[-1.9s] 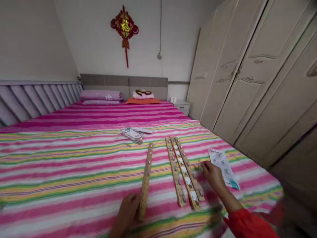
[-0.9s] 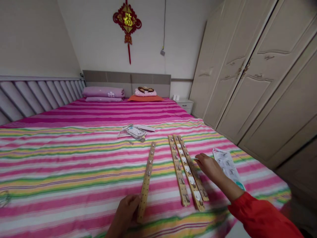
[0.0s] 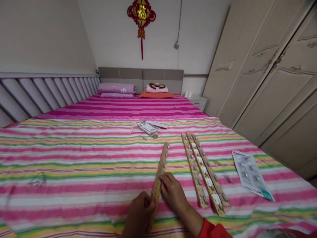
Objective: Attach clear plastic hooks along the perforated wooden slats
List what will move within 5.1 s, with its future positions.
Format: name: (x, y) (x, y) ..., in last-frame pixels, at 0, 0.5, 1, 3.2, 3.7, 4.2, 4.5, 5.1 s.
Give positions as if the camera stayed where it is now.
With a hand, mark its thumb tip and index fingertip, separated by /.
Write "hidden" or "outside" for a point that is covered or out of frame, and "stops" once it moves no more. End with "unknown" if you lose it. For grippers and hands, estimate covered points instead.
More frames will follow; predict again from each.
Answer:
perforated wooden slat: (159, 178) (159, 179) (154, 174) hidden hidden (146, 171) stops
clear plastic hook: (161, 176) (165, 174) (219, 168) hidden hidden hidden hidden hidden
clear plastic hook: (167, 145) (166, 145) (166, 147) hidden hidden (155, 147) stops
left hand: (152, 200)/(149, 205) (151, 199)/(147, 207) (145, 199)/(139, 208) unknown
right hand: (164, 182)/(158, 180) (170, 177)/(168, 177) (225, 168)/(223, 168) (221, 158)/(216, 155) (214, 154)/(218, 157) (175, 155)/(173, 156) (151, 164)/(149, 161) (152, 159)/(150, 159)

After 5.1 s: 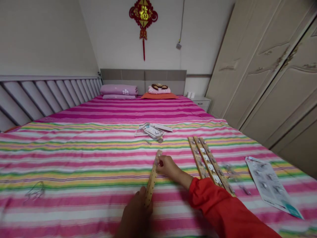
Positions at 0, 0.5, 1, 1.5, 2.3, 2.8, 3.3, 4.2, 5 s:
perforated wooden slat: (153, 178) (152, 178) (152, 177) (152, 178) (152, 178) (144, 174) (126, 169) (126, 172) (126, 172)
perforated wooden slat: (201, 169) (201, 169) (201, 169) (201, 169) (201, 169) (201, 169) (201, 169) (214, 177) (209, 175)
clear plastic hook: (159, 153) (159, 153) (160, 153) (159, 153) (158, 154) (190, 140) (225, 163) hidden hidden
left hand: (148, 200)/(147, 193) (149, 199)/(148, 198) (148, 201)/(147, 196) (148, 200)/(146, 194) (148, 201)/(148, 198) (142, 195)/(140, 193) (144, 180)/(137, 175) (221, 220)/(220, 216) (208, 196)/(208, 199)
right hand: (158, 166)/(157, 167) (220, 152)/(221, 153) (230, 151)/(229, 149) unknown

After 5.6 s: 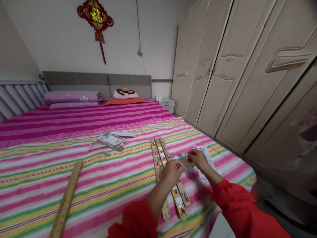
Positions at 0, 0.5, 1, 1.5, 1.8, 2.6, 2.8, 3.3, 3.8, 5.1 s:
perforated wooden slat: (158, 172) (159, 174) (153, 172) (142, 179) (140, 180) (134, 185) (133, 183) (135, 182) (134, 180) (118, 187)
left hand: (183, 167)/(185, 168) (162, 189)/(154, 167) (156, 189)/(151, 173) (145, 200)/(143, 188) (141, 201)/(140, 194) (129, 209)/(128, 201) (134, 197)/(131, 183) (136, 182)/(135, 173) (136, 182)/(136, 174) (133, 176)/(129, 168)
right hand: (188, 154)/(187, 154) (160, 178)/(159, 178) (157, 164)/(157, 166) (174, 151)/(173, 155) (143, 178)/(143, 174) (170, 150)/(168, 150) (142, 165)/(143, 163) (143, 157)/(144, 163) (152, 150)/(152, 149) (178, 173)/(179, 176)

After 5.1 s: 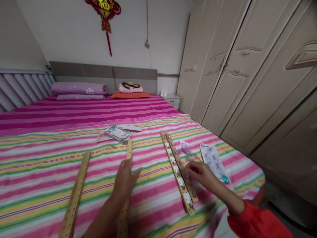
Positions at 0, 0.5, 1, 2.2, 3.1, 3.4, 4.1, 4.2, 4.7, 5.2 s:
perforated wooden slat: (177, 171) (177, 171) hidden (159, 168) (152, 163) (149, 164) (149, 165) (149, 166) stops
white hexagonal hook: (187, 197) (188, 201) (181, 194) hidden hidden hidden hidden hidden hidden hidden
white hexagonal hook: (181, 181) (181, 183) hidden (159, 179) hidden hidden hidden hidden hidden hidden
white hexagonal hook: (176, 169) (176, 170) hidden (161, 167) (149, 177) (146, 180) (152, 184) hidden hidden hidden
white hexagonal hook: hidden hidden hidden hidden (151, 166) (149, 168) (149, 169) (150, 169) (149, 170) (164, 159)
left hand: (141, 170)/(136, 161) (191, 218)/(183, 188) unknown
right hand: (187, 170)/(188, 172) (192, 206)/(189, 210) (184, 194)/(184, 191) (161, 179)/(161, 179) (146, 182)/(149, 175) (148, 187)/(147, 184) (155, 180)/(152, 179) (155, 178)/(154, 175) (150, 176)/(151, 173) (170, 159)/(170, 159)

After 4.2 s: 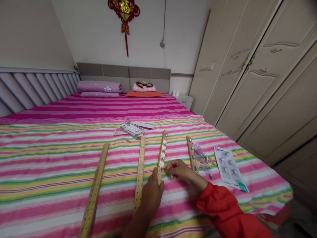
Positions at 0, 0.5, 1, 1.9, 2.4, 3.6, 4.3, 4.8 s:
perforated wooden slat: (161, 161) (160, 162) (160, 163) (159, 169) (157, 170) stops
white hexagonal hook: (161, 165) (161, 165) (177, 157) hidden hidden hidden hidden hidden
white hexagonal hook: hidden hidden (164, 142) (163, 146) (163, 145) (159, 150) (158, 150) (161, 148)
left hand: (161, 181)/(156, 167) (161, 181)/(156, 168) (160, 181)/(154, 169) (161, 171)/(155, 160) (161, 171)/(156, 158) (163, 174)/(155, 165) (161, 161)/(156, 151) (160, 162)/(155, 151)
right hand: (167, 173)/(166, 171) (162, 171)/(163, 168) (182, 157)/(183, 157) (159, 163)/(160, 162) (164, 160)/(164, 159) (201, 150)/(200, 151) (160, 150)/(160, 152) (161, 146)/(163, 148)

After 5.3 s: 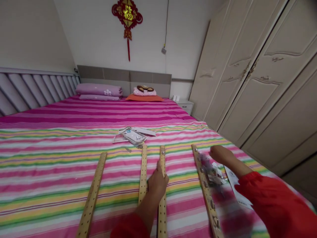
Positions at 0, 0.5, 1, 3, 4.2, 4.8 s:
perforated wooden slat: (162, 186) (163, 183) (162, 182) (82, 227) stops
perforated wooden slat: (205, 186) (205, 186) (205, 186) (206, 188) (151, 196) (151, 198)
left hand: (165, 175)/(158, 161) (165, 175)/(159, 161) (165, 175)/(159, 161) (135, 183)/(132, 176) outside/(136, 219) outside/(144, 233)
right hand: (206, 152)/(208, 155) (163, 153)/(161, 155) (165, 149)/(164, 152) (210, 223)/(217, 208) (165, 194)/(163, 177) (172, 183)/(170, 182)

